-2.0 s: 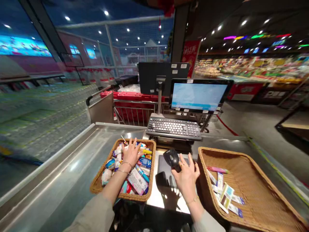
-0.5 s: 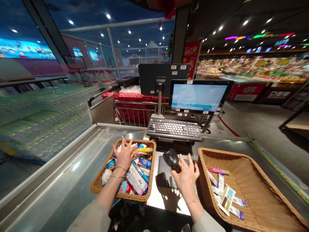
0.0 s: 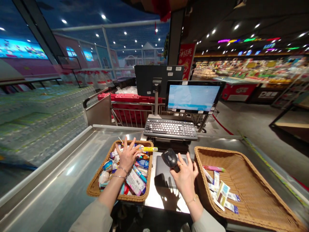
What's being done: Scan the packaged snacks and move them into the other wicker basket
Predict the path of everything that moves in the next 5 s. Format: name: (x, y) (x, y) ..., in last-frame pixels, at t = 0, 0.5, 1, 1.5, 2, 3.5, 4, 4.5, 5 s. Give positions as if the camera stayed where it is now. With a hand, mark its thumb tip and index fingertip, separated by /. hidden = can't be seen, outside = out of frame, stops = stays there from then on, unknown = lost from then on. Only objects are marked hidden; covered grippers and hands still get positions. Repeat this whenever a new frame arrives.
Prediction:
black handheld barcode scanner: (170, 159) (173, 159) (174, 160) (175, 161) (175, 162) (199, 167) (211, 171) (224, 177) (237, 184)
yellow snack packet: (149, 149) (155, 148) (159, 148) (160, 148) (159, 148) (181, 149) (193, 149) (207, 152) (216, 159)
left hand: (139, 151)/(140, 146) (144, 149)/(146, 145) (147, 148)/(149, 144) (148, 148)/(150, 144) (149, 148)/(150, 144) (169, 147)/(171, 142) (181, 147)/(184, 143) (193, 149)/(195, 145) (201, 154)/(204, 150)
right hand: (174, 168)/(173, 164) (177, 169)/(176, 165) (179, 170)/(177, 166) (180, 171)/(178, 167) (180, 173)/(177, 168) (204, 179)/(202, 170) (215, 183)/(215, 174) (227, 188)/(228, 180) (241, 200)/(241, 192)

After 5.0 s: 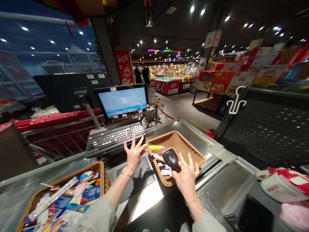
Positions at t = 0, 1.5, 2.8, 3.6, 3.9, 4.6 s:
black handheld barcode scanner: (171, 159) (155, 157) (125, 168) (119, 172) (118, 172) (121, 170)
yellow snack packet: (156, 148) hidden (166, 172) stops
left hand: (146, 149)/(148, 145) (134, 154)/(134, 146) (94, 181)/(92, 172) (90, 201)/(89, 190) (90, 206)/(90, 192) (89, 206)/(89, 193)
right hand: (175, 168)/(174, 162) (158, 165)/(158, 159) (131, 176)/(129, 172) (124, 178)/(123, 176) (123, 179)/(122, 177) (127, 176)/(125, 173)

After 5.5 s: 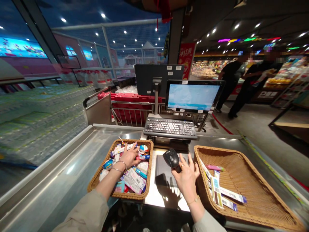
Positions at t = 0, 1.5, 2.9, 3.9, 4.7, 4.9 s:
black handheld barcode scanner: (172, 159) (174, 159) (182, 161) (182, 163) stops
blue snack packet: (143, 158) (153, 146) (167, 148) (169, 148) stops
left hand: (139, 160)/(138, 159) (148, 149)/(148, 147) (163, 150)/(162, 148) (166, 151)/(165, 149) stops
right hand: (176, 168)/(174, 164) (179, 169)/(177, 165) (186, 172)/(184, 166) (187, 175)/(184, 167) (186, 175)/(182, 169) (185, 176)/(181, 169)

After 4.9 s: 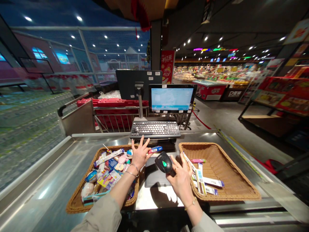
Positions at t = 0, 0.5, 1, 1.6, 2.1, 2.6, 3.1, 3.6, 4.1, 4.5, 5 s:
black handheld barcode scanner: (165, 163) (166, 162) (174, 162) (189, 164) (203, 166) (214, 171) (209, 168) (184, 159) (168, 157) (159, 159) (150, 162)
blue snack packet: (155, 150) (156, 149) (163, 147) (175, 148) (186, 150) (195, 156) (198, 176) stops
left hand: (152, 153)/(151, 150) (153, 152)/(152, 150) (159, 151)/(159, 148) (173, 150)/(172, 147) (183, 150)/(183, 148) (191, 153)/(195, 151) (186, 151)/(190, 145) (164, 150)/(166, 143) (149, 153)/(150, 145) (137, 157)/(138, 150) (123, 164)/(125, 156)
right hand: (170, 172)/(166, 167) (172, 172)/(168, 165) (180, 172)/(177, 162) (193, 174)/(191, 164) (205, 176)/(205, 169) (215, 180)/(218, 175) (210, 176)/(211, 171) (187, 167)/(187, 162) (172, 165)/(171, 160) (163, 166)/(162, 162) (154, 169)/(153, 166)

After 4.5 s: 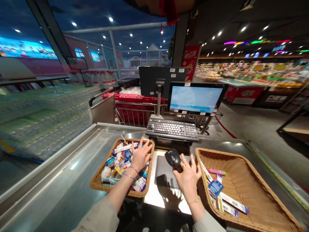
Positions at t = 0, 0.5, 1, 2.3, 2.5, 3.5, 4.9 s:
black handheld barcode scanner: (173, 159) (164, 160) (162, 162) (163, 163) stops
long white snack packet with purple end: hidden hidden hidden (135, 176) (134, 173) (147, 151) (153, 148)
left hand: (151, 153)/(153, 146) (138, 157)/(140, 150) (133, 167)/(135, 157) (131, 177)/(128, 170) (129, 171)/(127, 166) (140, 152)/(138, 150) (147, 149)/(146, 148)
right hand: (177, 168)/(176, 163) (168, 169)/(166, 165) (165, 170)/(164, 167) (166, 171)/(165, 168) (166, 171)/(165, 168) (168, 171)/(166, 168) (169, 171)/(167, 167)

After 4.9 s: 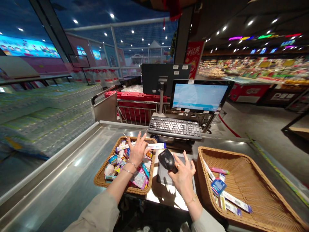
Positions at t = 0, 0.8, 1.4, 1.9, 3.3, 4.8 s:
black handheld barcode scanner: (167, 160) (176, 159) (192, 162) (207, 168) (243, 184) (178, 159)
long white snack packet with purple end: (155, 146) (163, 144) (180, 144) (194, 148) (220, 169) (217, 179)
left hand: (149, 147)/(148, 146) (157, 145)/(155, 144) (171, 144)/(170, 143) (185, 146)/(183, 145) (211, 155)/(215, 150) (145, 151)/(148, 145)
right hand: (172, 169)/(169, 165) (181, 169)/(179, 161) (197, 173)/(196, 164) (211, 179)/(212, 170) (245, 196)/(247, 191) (182, 168)/(181, 164)

